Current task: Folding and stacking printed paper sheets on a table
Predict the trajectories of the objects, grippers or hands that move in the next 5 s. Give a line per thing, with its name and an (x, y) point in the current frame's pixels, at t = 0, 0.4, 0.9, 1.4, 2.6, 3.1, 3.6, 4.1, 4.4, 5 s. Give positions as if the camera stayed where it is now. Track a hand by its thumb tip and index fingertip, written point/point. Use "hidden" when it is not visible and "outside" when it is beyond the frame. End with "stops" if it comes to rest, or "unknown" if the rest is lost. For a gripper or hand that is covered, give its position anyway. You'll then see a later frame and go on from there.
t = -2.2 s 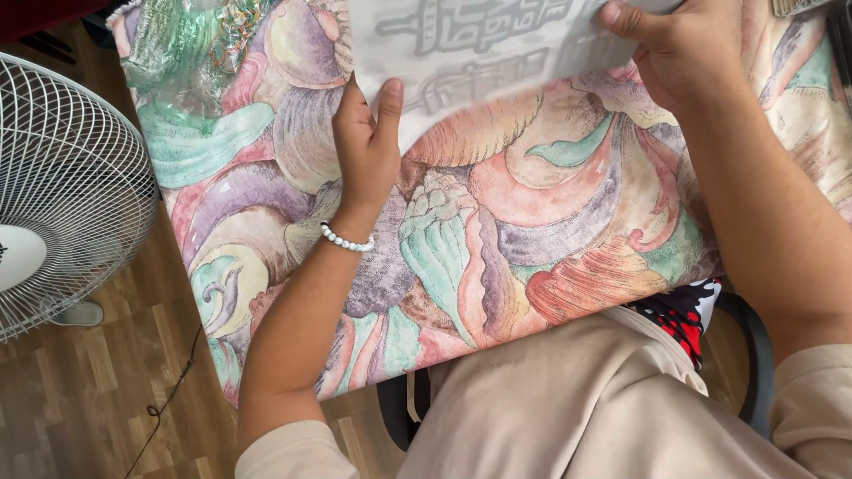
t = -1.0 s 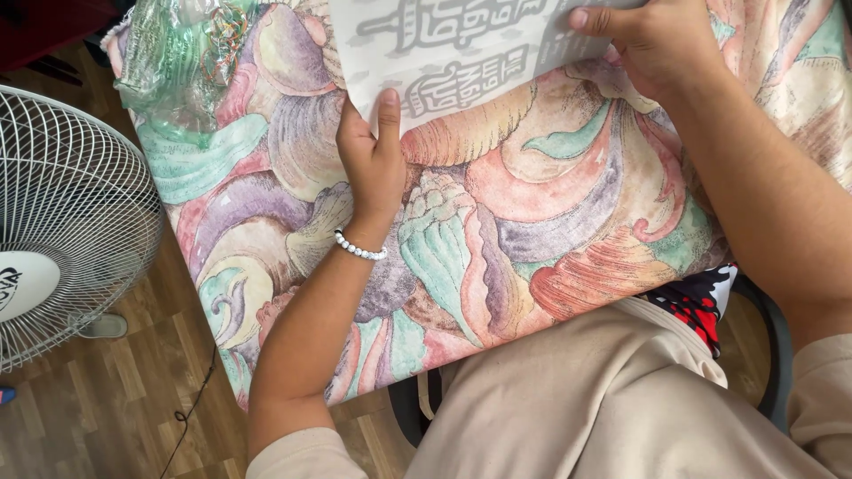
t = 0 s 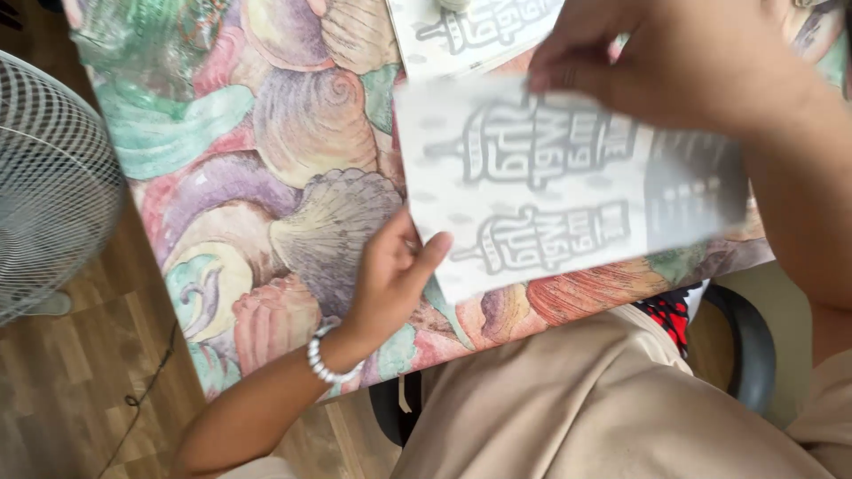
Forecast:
printed shawarma wrapper sheet: (566, 180) (547, 208) (542, 207) (549, 202) (552, 205) (565, 207) (567, 201) (564, 206) (567, 207) (571, 203)
left hand: (441, 230)/(427, 218) (460, 127)/(463, 111) (452, 134)/(455, 127) (428, 120)/(425, 136) (413, 132)/(397, 150) (465, 171)/(477, 128) (467, 175)/(485, 122) (464, 171)/(507, 126) (470, 163)/(518, 125) (479, 165)/(521, 124)
right hand: (541, 96)/(535, 99) (512, 121)/(505, 125) (533, 113)/(527, 119) (549, 125)/(528, 124) (542, 129)/(477, 125) (575, 125)/(559, 124) (654, 111)/(605, 104) (651, 115)/(565, 119) (650, 111)/(558, 119) (740, 99)/(719, 82)

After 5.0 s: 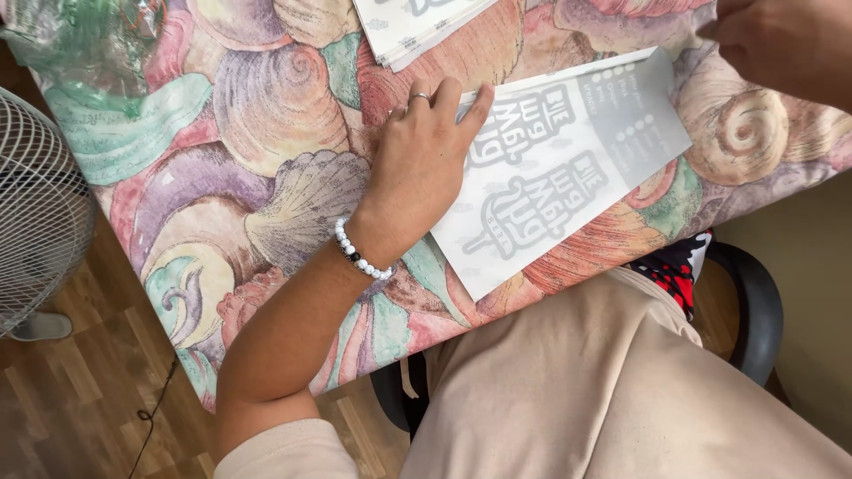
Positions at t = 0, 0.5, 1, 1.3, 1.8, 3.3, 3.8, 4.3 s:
printed shawarma wrapper sheet: (546, 166) (531, 172) (533, 179) (536, 178) (535, 176) (535, 175) (537, 166) (530, 163)
left hand: (447, 136)/(486, 88) (466, 120)/(481, 112) (491, 132)/(527, 73) (490, 134)/(540, 69) (497, 133)/(535, 77) (523, 114)/(562, 75) (524, 116)/(561, 74) (516, 105)/(545, 74)
right hand: (716, 43)/(693, 27) (636, 69)/(589, 63) (622, 71)/(584, 61) (592, 78)/(606, 72) (624, 66)/(594, 62) (609, 87)/(626, 94) (700, 69)/(704, 71) (651, 72)/(630, 70)

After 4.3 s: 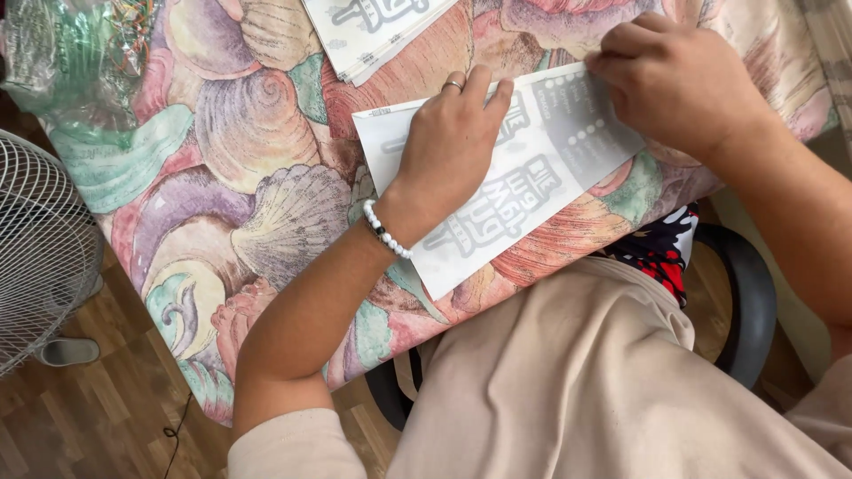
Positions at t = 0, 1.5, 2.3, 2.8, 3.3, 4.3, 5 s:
printed shawarma wrapper sheet: (501, 168) outside (519, 112) (517, 106) (544, 120) (540, 123) (533, 123)
left hand: (480, 114)/(504, 83) (461, 104)/(463, 77) (400, 120)/(400, 99) (393, 123)/(402, 113) (435, 196)/(441, 190) (426, 199)/(436, 194) (424, 192)/(437, 180)
right hand: (608, 72)/(589, 71) (586, 71)/(590, 37) unknown

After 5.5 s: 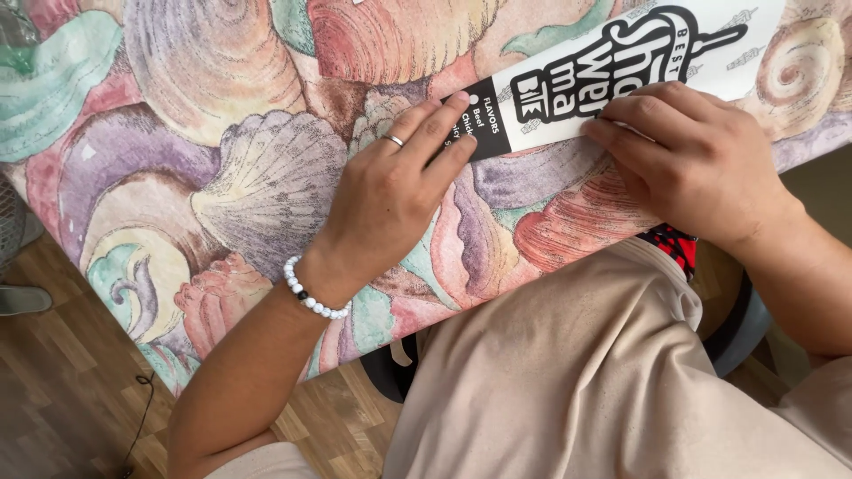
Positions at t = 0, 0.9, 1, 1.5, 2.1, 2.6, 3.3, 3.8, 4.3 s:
printed shawarma wrapper sheet: (606, 75) (599, 80) (605, 82) (608, 79) (629, 38) (592, 72) (590, 75) (601, 78) (616, 70)
left hand: (454, 152)/(468, 139) (455, 151)/(467, 148) (456, 150)/(467, 149) (460, 151)/(466, 154) (460, 158)/(469, 149) (455, 156)/(470, 147) (468, 163)/(512, 131) (482, 142)/(496, 141) (496, 151)/(508, 137)
right hand: (602, 131)/(586, 126) (620, 126)/(608, 122) (633, 128)/(620, 118) (649, 132)/(647, 110) (502, 89)/(513, 88) outside/(740, 5) (682, 118)/(672, 103) (719, 101)/(685, 99) (570, 79)/(533, 44)

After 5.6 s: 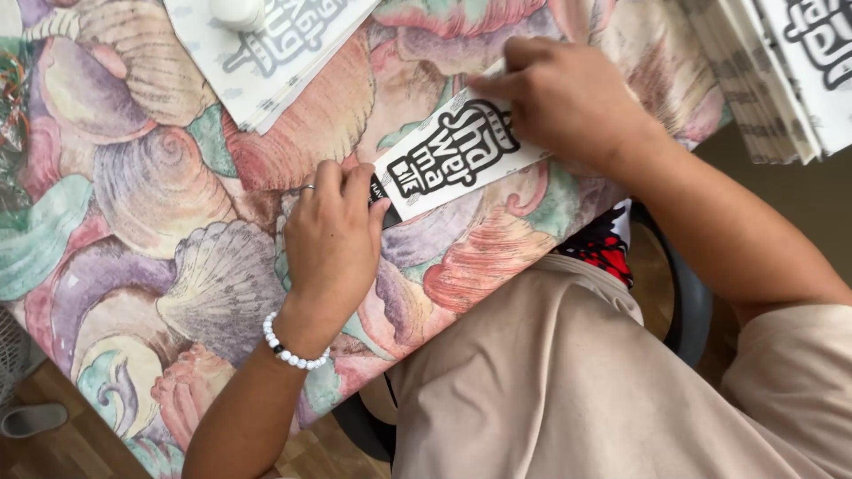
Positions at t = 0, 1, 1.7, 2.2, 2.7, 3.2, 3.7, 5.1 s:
printed shawarma wrapper sheet: (455, 150) (545, 146) (848, 28) outside hidden hidden hidden hidden
printed shawarma wrapper sheet: (280, 33) (280, 33) (280, 33) outside outside (266, 26) (254, 18) (158, 17)
left hand: (385, 204)/(369, 170) (419, 145)/(419, 145) (314, 87)/(286, 72) (274, 91)/(268, 93) (262, 66)/(193, 48) (265, 72)/(249, 68) (236, 60)/(198, 65) outside/(162, 51)
right hand: (516, 92)/(464, 84) (699, 149)/(714, 63) outside (383, 50)/(377, 8) (278, 56)/(285, 48) (271, 77)/(258, 56) (267, 56)/(270, 43) (245, 38)/(270, 9)

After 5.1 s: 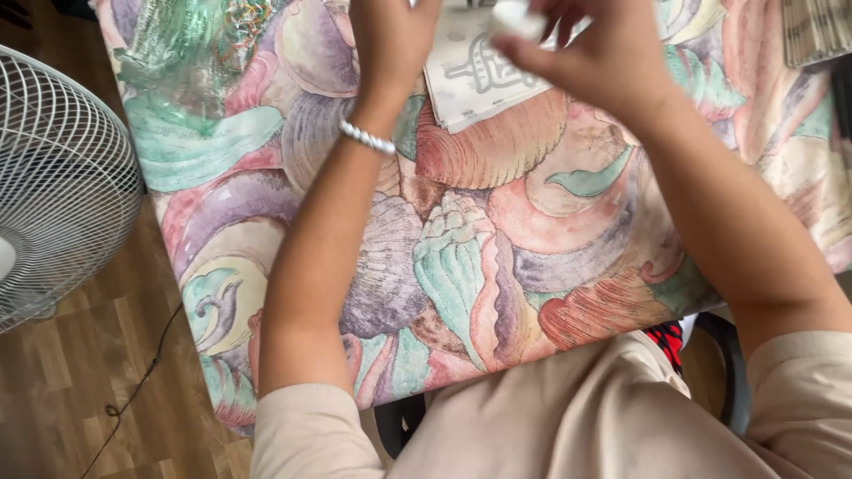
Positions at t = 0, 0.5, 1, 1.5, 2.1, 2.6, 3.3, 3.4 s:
printed shawarma wrapper sheet: (446, 5) (525, 34) (538, 58) (534, 59) (573, 75) (591, 81) (588, 99) (582, 94)
left hand: outside/(426, 31) (440, 100)/(456, 93) (449, 115)/(426, 63) (466, 112)/(472, 105) (488, 120)/(487, 102) (505, 135)/(500, 124) (502, 129)/(499, 113) (499, 127)/(498, 110)
right hand: (490, 45)/(528, 30) outside (641, 25)/(660, 14) (684, 41)/(712, 2) (679, 59)/(712, 26) (699, 82)/(727, 42) (692, 94)/(723, 57) (693, 95)/(727, 50)

